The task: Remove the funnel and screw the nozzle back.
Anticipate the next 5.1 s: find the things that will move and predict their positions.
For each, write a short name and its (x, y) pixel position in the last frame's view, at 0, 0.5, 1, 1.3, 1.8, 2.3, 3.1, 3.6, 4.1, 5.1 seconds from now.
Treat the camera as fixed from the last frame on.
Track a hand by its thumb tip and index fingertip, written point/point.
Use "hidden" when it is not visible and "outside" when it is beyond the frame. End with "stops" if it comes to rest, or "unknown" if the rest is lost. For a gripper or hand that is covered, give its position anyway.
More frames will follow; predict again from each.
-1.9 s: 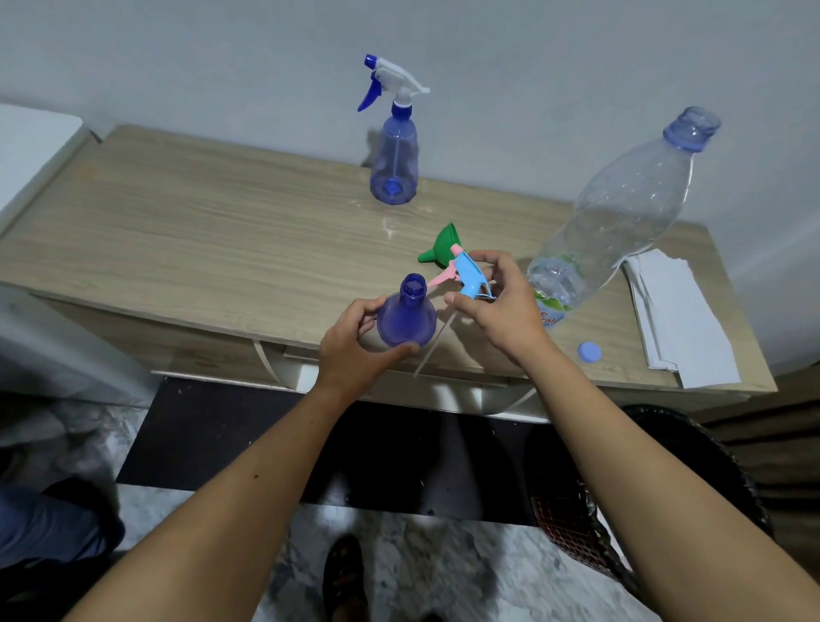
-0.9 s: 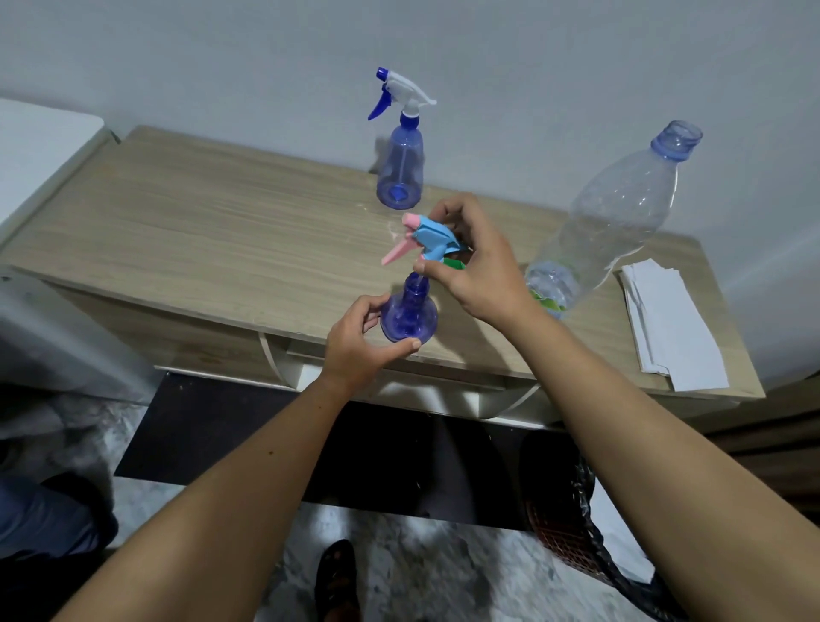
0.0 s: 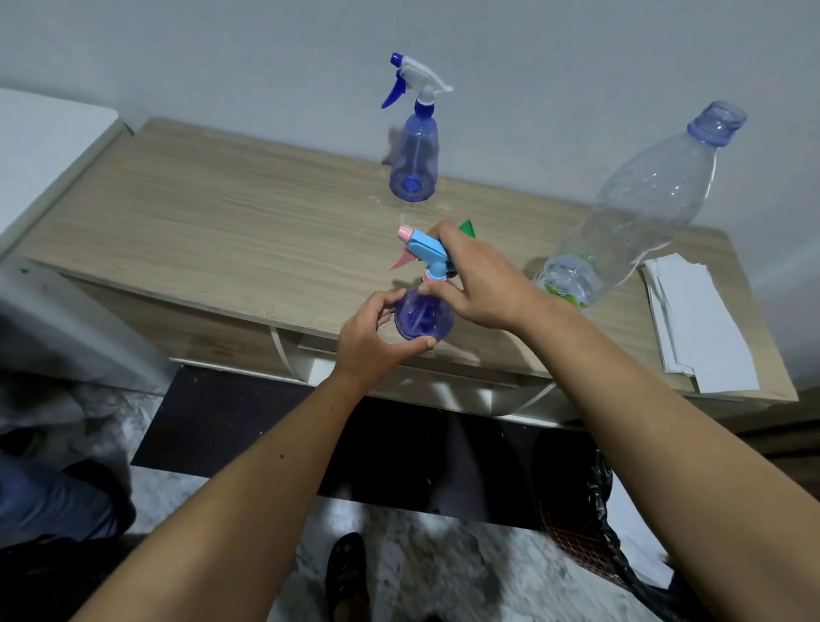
round purple spray bottle: (423, 315) (424, 315) (422, 314) (423, 315) (424, 315) (423, 314) (418, 315) (419, 315) (398, 361) (395, 365)
blue and pink spray nozzle: (427, 251) (435, 249) (440, 247) (442, 250) (440, 250) (435, 250) (444, 251) (441, 251) (380, 262) (380, 269)
left hand: (433, 341)/(402, 300) (433, 343)/(404, 299) (434, 340)/(404, 297) (434, 340)/(403, 299) (435, 341)/(405, 297) (433, 341)/(403, 300) (437, 341)/(404, 304) (374, 308)/(360, 267) (325, 281)/(304, 244) (324, 283)/(305, 246)
right hand: (425, 284)/(431, 256) (421, 290)/(439, 269) (431, 293)/(438, 267) (422, 296)/(442, 269) (431, 293)/(441, 267) (422, 289)/(435, 271) (425, 287)/(458, 261) (430, 285)/(449, 247) (375, 284)/(379, 275) (381, 283)/(376, 307)

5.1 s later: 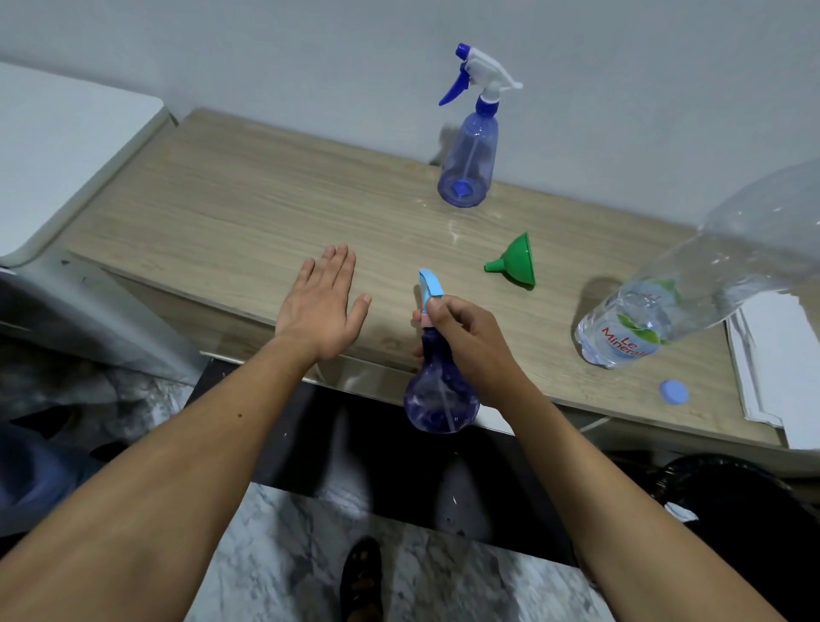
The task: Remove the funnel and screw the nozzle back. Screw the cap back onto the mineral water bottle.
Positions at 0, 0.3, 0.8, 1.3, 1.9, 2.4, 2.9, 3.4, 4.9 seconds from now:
round purple spray bottle: (441, 394) (450, 393) (454, 394) (453, 373) (460, 317) (416, 236) (393, 171) (394, 160) (402, 163)
blue and pink spray nozzle: (430, 286) (431, 286) (430, 288) (437, 270) (464, 237) (420, 148) (389, 95) (392, 84) (397, 88)
left hand: (365, 294)/(346, 252) (364, 294)/(346, 252) (365, 294)/(347, 252) (365, 295)/(346, 252) (465, 345)/(451, 289) (429, 262)/(406, 210) (409, 197)/(388, 149) (409, 183)/(386, 139) (685, 299)/(633, 234)
right hand: (430, 302)/(423, 327) (431, 302)/(425, 318) (428, 299)/(425, 318) (423, 298)/(431, 275) (469, 269)/(471, 255) (430, 179)/(433, 171) (400, 121)/(400, 109) (406, 111)/(409, 104) (647, 415)/(665, 401)

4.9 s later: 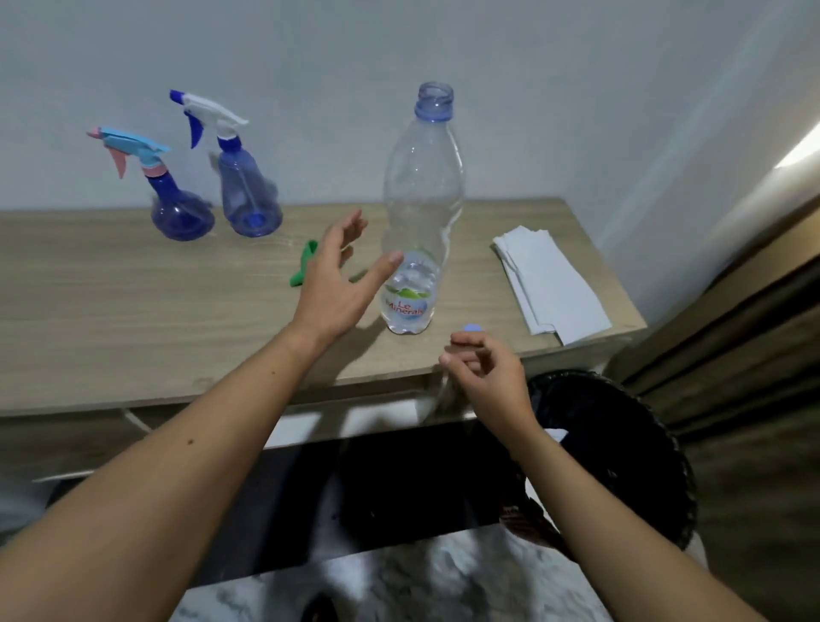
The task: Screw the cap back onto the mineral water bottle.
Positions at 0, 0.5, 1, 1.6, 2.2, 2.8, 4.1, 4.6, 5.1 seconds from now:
clear mineral water bottle: (422, 212) (416, 211) (417, 223) (425, 232) (428, 234) (426, 231) (418, 234) (427, 232) (422, 216)
blue bottle cap: (471, 328) (471, 334) (500, 237) (443, 95) (438, 97) (440, 93) (424, 131) (442, 124) (437, 108)
left hand: (398, 255)/(363, 216) (451, 254)/(407, 223) (451, 256)/(408, 221) (450, 263)/(409, 220) (454, 262)/(411, 218) (458, 257)/(413, 224) (445, 276)/(389, 221) (341, 287)/(292, 234) (334, 284)/(309, 245)
right hand: (443, 360)/(452, 343) (465, 342)/(473, 323) (494, 251)/(498, 223) (450, 108)/(435, 79) (448, 101)/(444, 88) (429, 107)/(429, 81) (428, 190)/(462, 132) (401, 267)/(438, 235) (386, 255)/(435, 214)

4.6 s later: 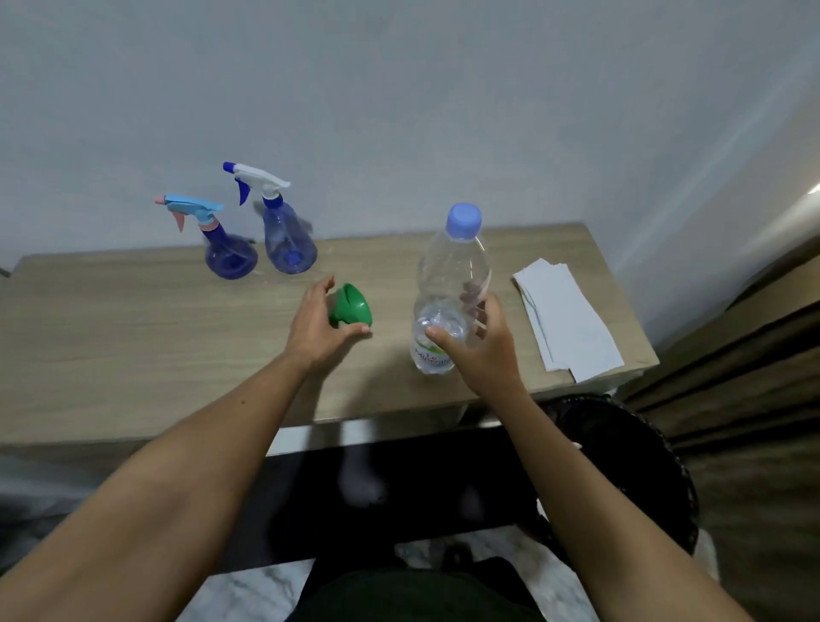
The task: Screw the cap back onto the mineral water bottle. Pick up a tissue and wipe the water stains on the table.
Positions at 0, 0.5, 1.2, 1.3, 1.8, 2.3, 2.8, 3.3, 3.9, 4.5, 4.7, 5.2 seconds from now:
green funnel: (351, 307) (347, 300) (353, 258) (359, 252) (353, 252) stops
clear mineral water bottle: (450, 295) (448, 278) (408, 198) (407, 191) (405, 176) (405, 176) (399, 196) stops
blue bottle cap: (464, 218) (457, 198) (406, 115) (404, 109) (404, 95) stops
white tissue: (570, 318) (570, 318) (570, 318) (570, 318) (570, 318) (570, 318) (570, 318) (570, 318) (574, 318) (577, 318) (579, 328) (524, 313)
left hand: (372, 332)/(328, 281) (365, 325)/(342, 286) (362, 281)/(343, 245) (364, 275)/(347, 240) (357, 271)/(346, 239) (358, 264)/(339, 223) (407, 285)/(397, 263) (533, 331)/(543, 317) (551, 348)/(562, 332) (559, 331)/(563, 328) (556, 303)/(560, 303) (483, 284)/(486, 285)
right hand: (427, 331)/(460, 296) (413, 316)/(457, 274) (381, 227)/(413, 197) (380, 219)/(412, 190) (378, 214)/(413, 180) (384, 226)/(414, 181) (443, 261)/(476, 238) (566, 371)/(585, 362) (575, 377)/(578, 377) (587, 366)/(587, 366) (608, 357)/(605, 357) (579, 339)/(577, 339)

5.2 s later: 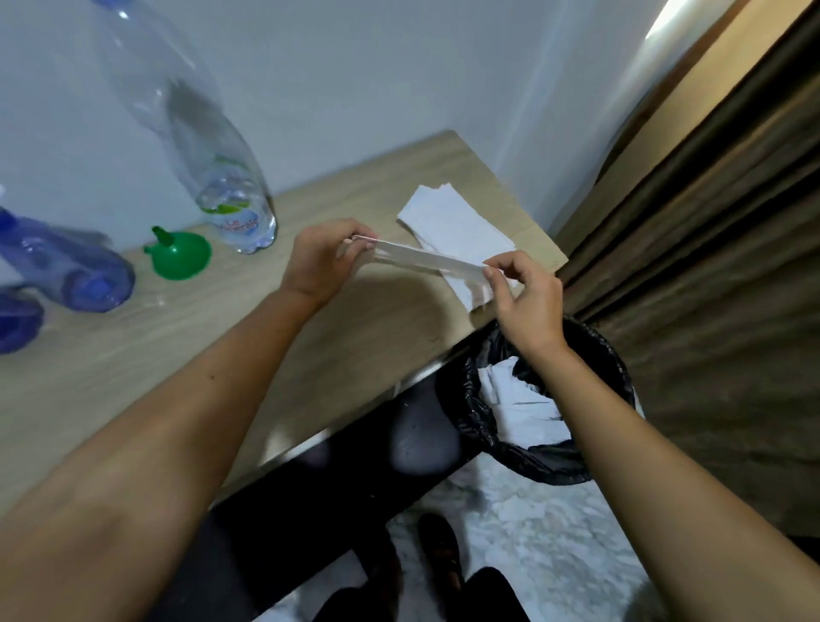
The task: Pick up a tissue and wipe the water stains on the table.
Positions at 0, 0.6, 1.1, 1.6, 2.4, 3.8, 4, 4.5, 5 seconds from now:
white tissue: (423, 259) (264, 420) (230, 456) (230, 450) (99, 502) (87, 381) (133, 356) (207, 318) (290, 308)
left hand: (365, 242)/(368, 242) (177, 431)/(167, 451) (144, 484)/(123, 486) (203, 482)/(186, 443) (46, 556)/(34, 502) (55, 421)/(34, 366) (106, 390)/(86, 339) (189, 349)/(170, 304) (281, 337)/(260, 293)
right hand: (491, 271)/(488, 272) (321, 369)/(319, 366) (291, 397)/(293, 394) (251, 459)/(235, 416) (110, 522)/(99, 467) (86, 409)/(90, 352) (137, 382)/(137, 328) (217, 336)/(215, 292) (307, 325)/(299, 285)

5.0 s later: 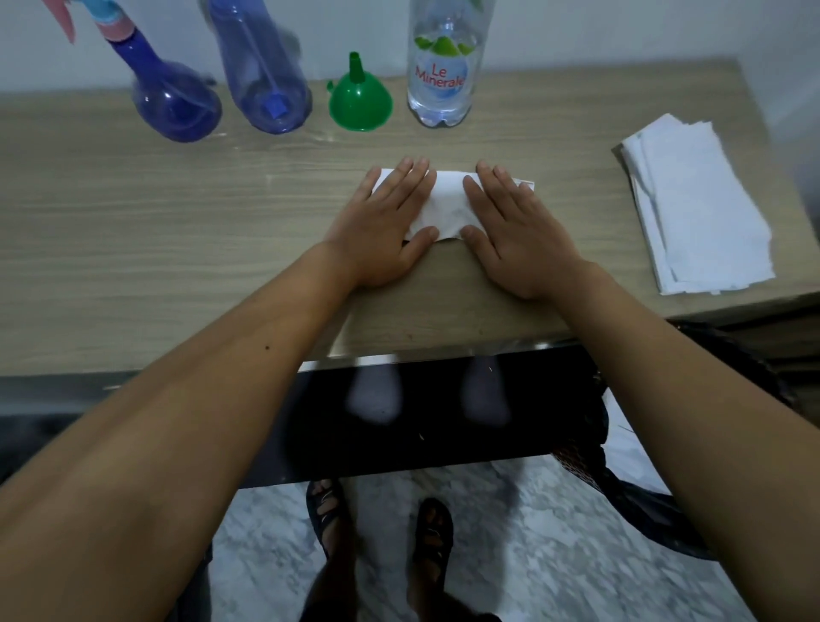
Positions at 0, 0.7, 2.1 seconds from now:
white tissue: (448, 204) (520, 274) (727, 470)
left hand: (432, 229)/(427, 173) (500, 298)/(495, 238) (686, 448)/(702, 405)
right hand: (466, 227)/(473, 180) (544, 300)/(544, 253) (774, 494)/(779, 482)

